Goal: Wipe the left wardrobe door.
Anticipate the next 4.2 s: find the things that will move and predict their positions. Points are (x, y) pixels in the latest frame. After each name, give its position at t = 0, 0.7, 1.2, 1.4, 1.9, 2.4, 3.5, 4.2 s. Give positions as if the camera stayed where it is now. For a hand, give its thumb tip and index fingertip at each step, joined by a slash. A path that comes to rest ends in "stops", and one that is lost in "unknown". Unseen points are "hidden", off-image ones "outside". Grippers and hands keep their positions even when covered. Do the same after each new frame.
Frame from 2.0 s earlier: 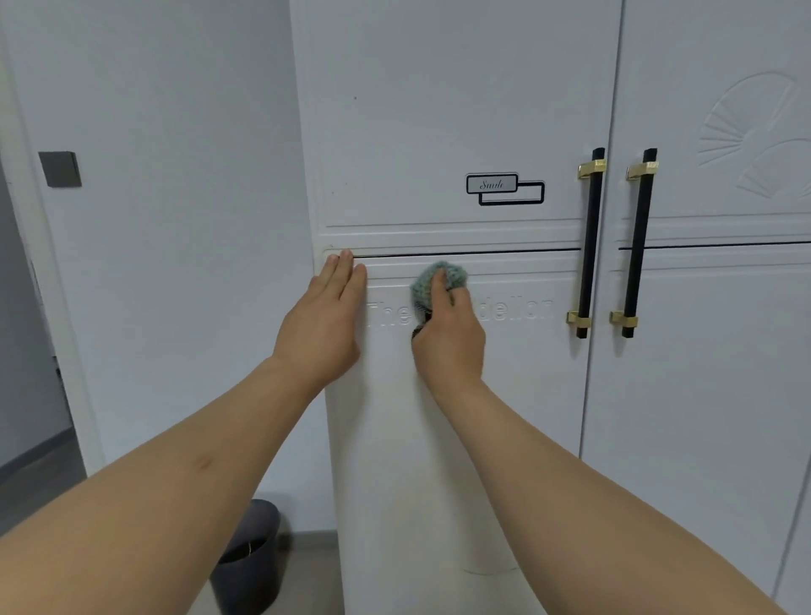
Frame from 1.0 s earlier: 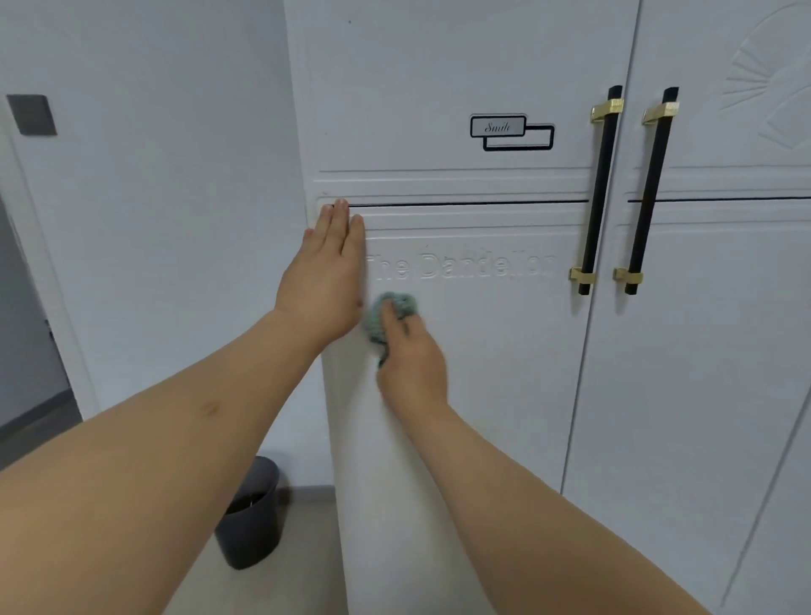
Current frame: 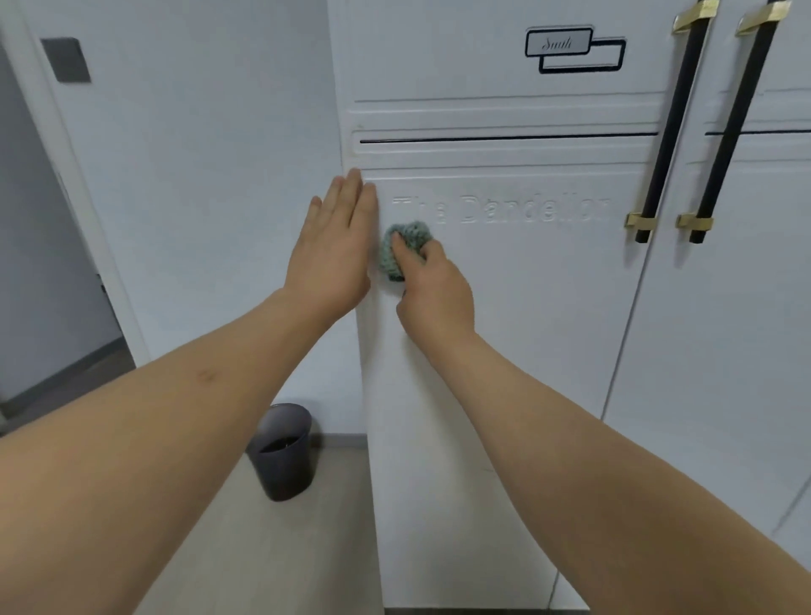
green cleaning rag: (404, 249) (559, 235) (513, 416) (537, 394) (593, 363) (624, 392) (601, 369) (596, 270)
left hand: (347, 254)/(360, 183) (396, 307)/(418, 229) (397, 311)/(417, 235) (414, 321)/(425, 245) (556, 349)/(562, 348) (592, 386)/(595, 388) (567, 363)/(579, 344) (447, 301)/(454, 230)
right hand: (415, 293)/(395, 237) (574, 264)/(550, 227) (536, 424)/(500, 411) (562, 388)/(513, 373) (620, 342)/(577, 329) (676, 317)/(634, 335) (601, 368)/(619, 321) (593, 276)/(601, 254)

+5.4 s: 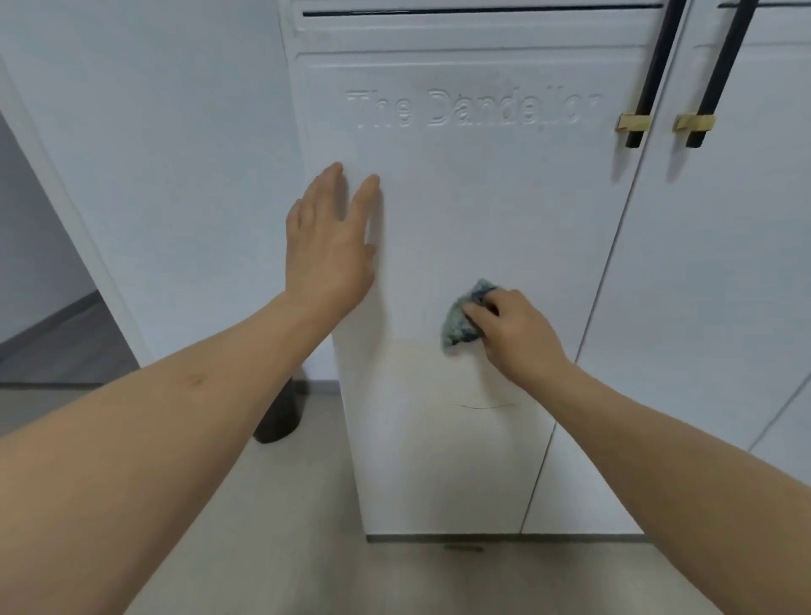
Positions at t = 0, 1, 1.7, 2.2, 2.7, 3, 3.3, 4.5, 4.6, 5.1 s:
green cleaning rag: (468, 314) (530, 236) (509, 370) (572, 255) (526, 399) (450, 377) (411, 374) (369, 405) (397, 418) (530, 420)
left hand: (361, 251)/(365, 180) (350, 298)/(371, 226) (394, 308)/(427, 238) (388, 304)/(423, 240) (357, 331)/(380, 279) (357, 332)/(380, 279) (365, 335)/(383, 283) (322, 368)/(350, 322) (335, 374)/(364, 329) (362, 395)/(374, 344)
right hand: (487, 336)/(471, 309) (526, 251)/(538, 245) (535, 388)/(511, 361) (589, 283)/(583, 246) (525, 410)/(532, 405) (451, 389)/(462, 377) (427, 397)/(421, 370) (380, 422)/(372, 413) (410, 437)/(403, 431) (538, 439)/(537, 414)

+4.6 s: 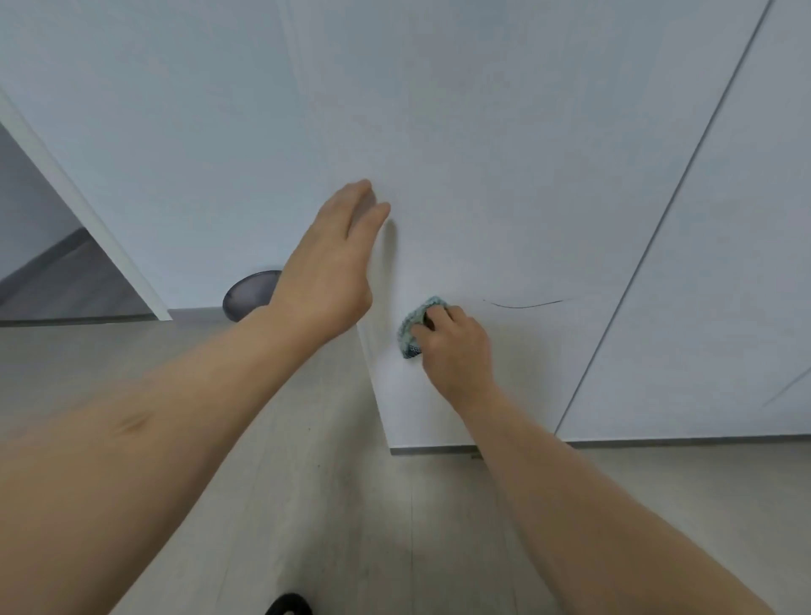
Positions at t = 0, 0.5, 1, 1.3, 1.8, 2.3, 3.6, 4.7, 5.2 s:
green cleaning rag: (421, 325) (583, 319) (402, 324) (525, 291) (524, 304) (451, 338) (558, 353) (467, 353) (576, 353)
left hand: (339, 266)/(373, 203) (376, 295)/(388, 227) (358, 356)/(368, 297) (374, 346)/(379, 278) (352, 370)/(368, 308) (390, 392)/(407, 323) (385, 395)/(390, 350) (385, 393)/(392, 339) (396, 385)/(399, 341)
right hand: (437, 345)/(428, 340) (593, 342)/(593, 313) (416, 343)/(403, 324) (541, 314)/(537, 280) (529, 327)/(537, 294) (475, 363)/(461, 329) (562, 374)/(566, 356) (477, 367)/(471, 349) (574, 370)/(581, 347)

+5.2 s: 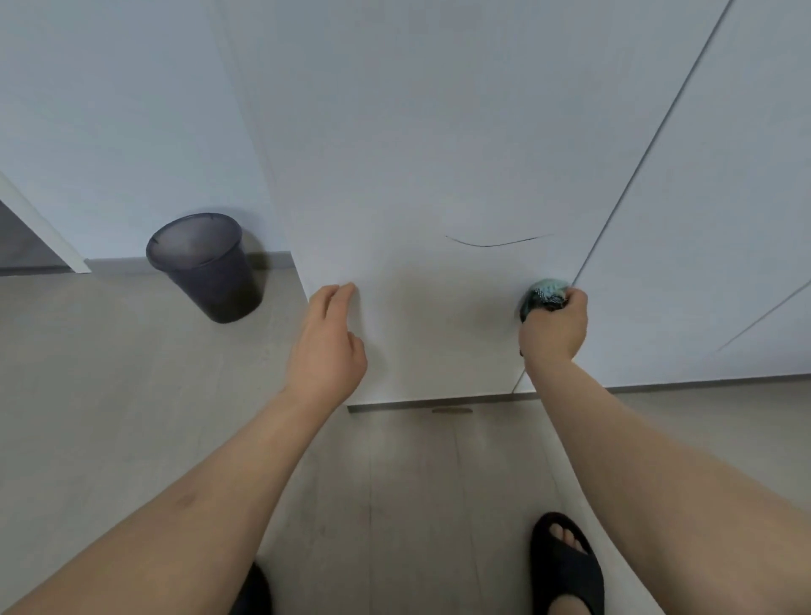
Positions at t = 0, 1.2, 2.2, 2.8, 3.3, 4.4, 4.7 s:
green cleaning rag: (544, 299) (554, 290) (473, 245) (365, 338) (456, 330) (376, 382) (383, 321)
left hand: (343, 336)/(346, 285) (319, 344)/(327, 305) (299, 344)/(302, 309) (333, 337)/(342, 341) (378, 342)/(363, 330) (327, 363)/(350, 348) (328, 339)/(347, 322)
right hand: (541, 317)/(549, 293) (543, 297)/(557, 284) (465, 252)/(484, 254) (376, 352)/(360, 339) (463, 356)/(457, 321) (384, 381)/(377, 383) (389, 312)/(389, 317)

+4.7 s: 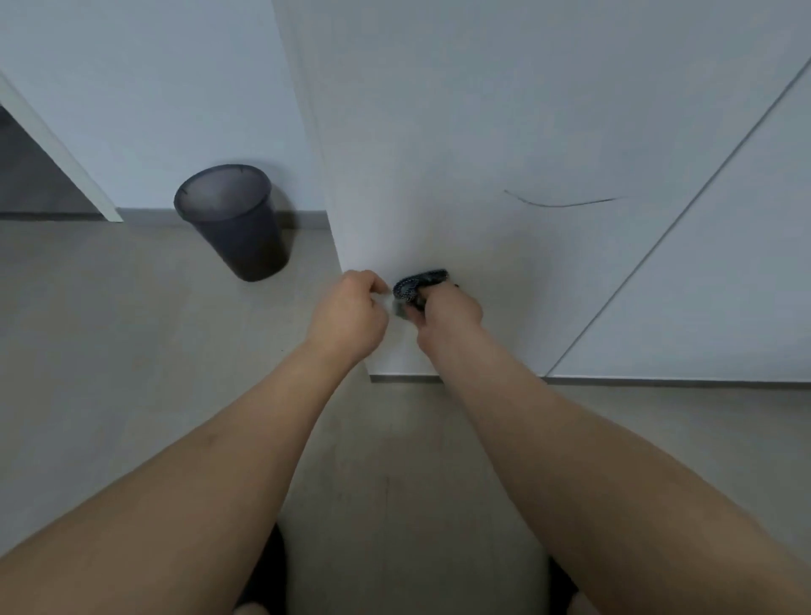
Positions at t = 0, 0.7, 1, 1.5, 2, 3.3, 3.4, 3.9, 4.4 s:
green cleaning rag: (419, 287) (415, 144) (502, 199) outside (413, 247) (601, 262) (552, 297) (473, 228) hidden
left hand: (360, 302)/(380, 285) (351, 171)/(366, 126) (344, 195)/(354, 137) (239, 22)/outside (327, 154)/(348, 130) (440, 230)/(451, 246) (420, 242)/(427, 261) (330, 256)/(356, 277) unknown
right hand: (427, 277)/(426, 284) (441, 179)/(413, 147) (553, 197)/(509, 188) outside (437, 267)/(410, 239) (567, 298)/(622, 268) (525, 314)/(529, 304) (453, 251)/(450, 258) unknown

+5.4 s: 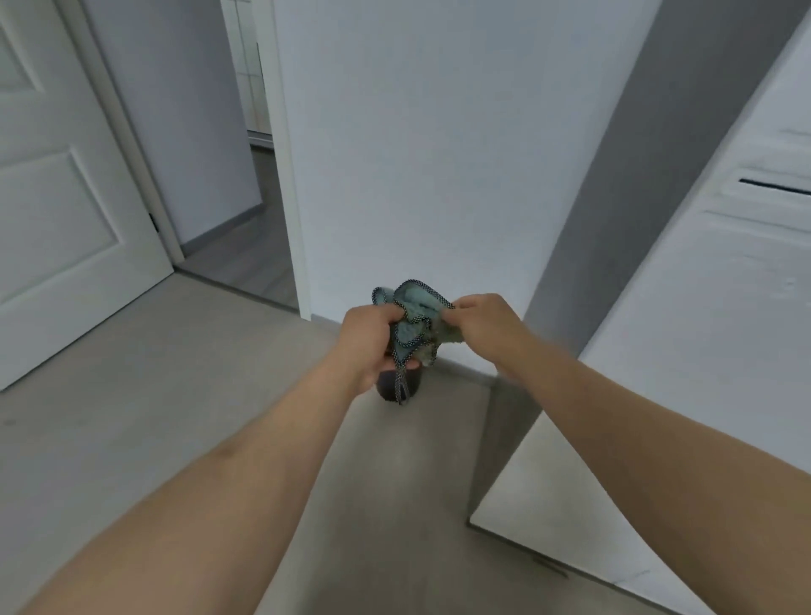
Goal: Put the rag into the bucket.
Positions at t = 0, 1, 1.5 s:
green cleaning rag: (414, 322) (397, 232) (399, 289)
left hand: (401, 318)/(414, 320) (348, 206)/(347, 218) (360, 267)/(362, 270)
right hand: (442, 316)/(449, 329) (407, 230)/(404, 230) (409, 290)/(401, 288)

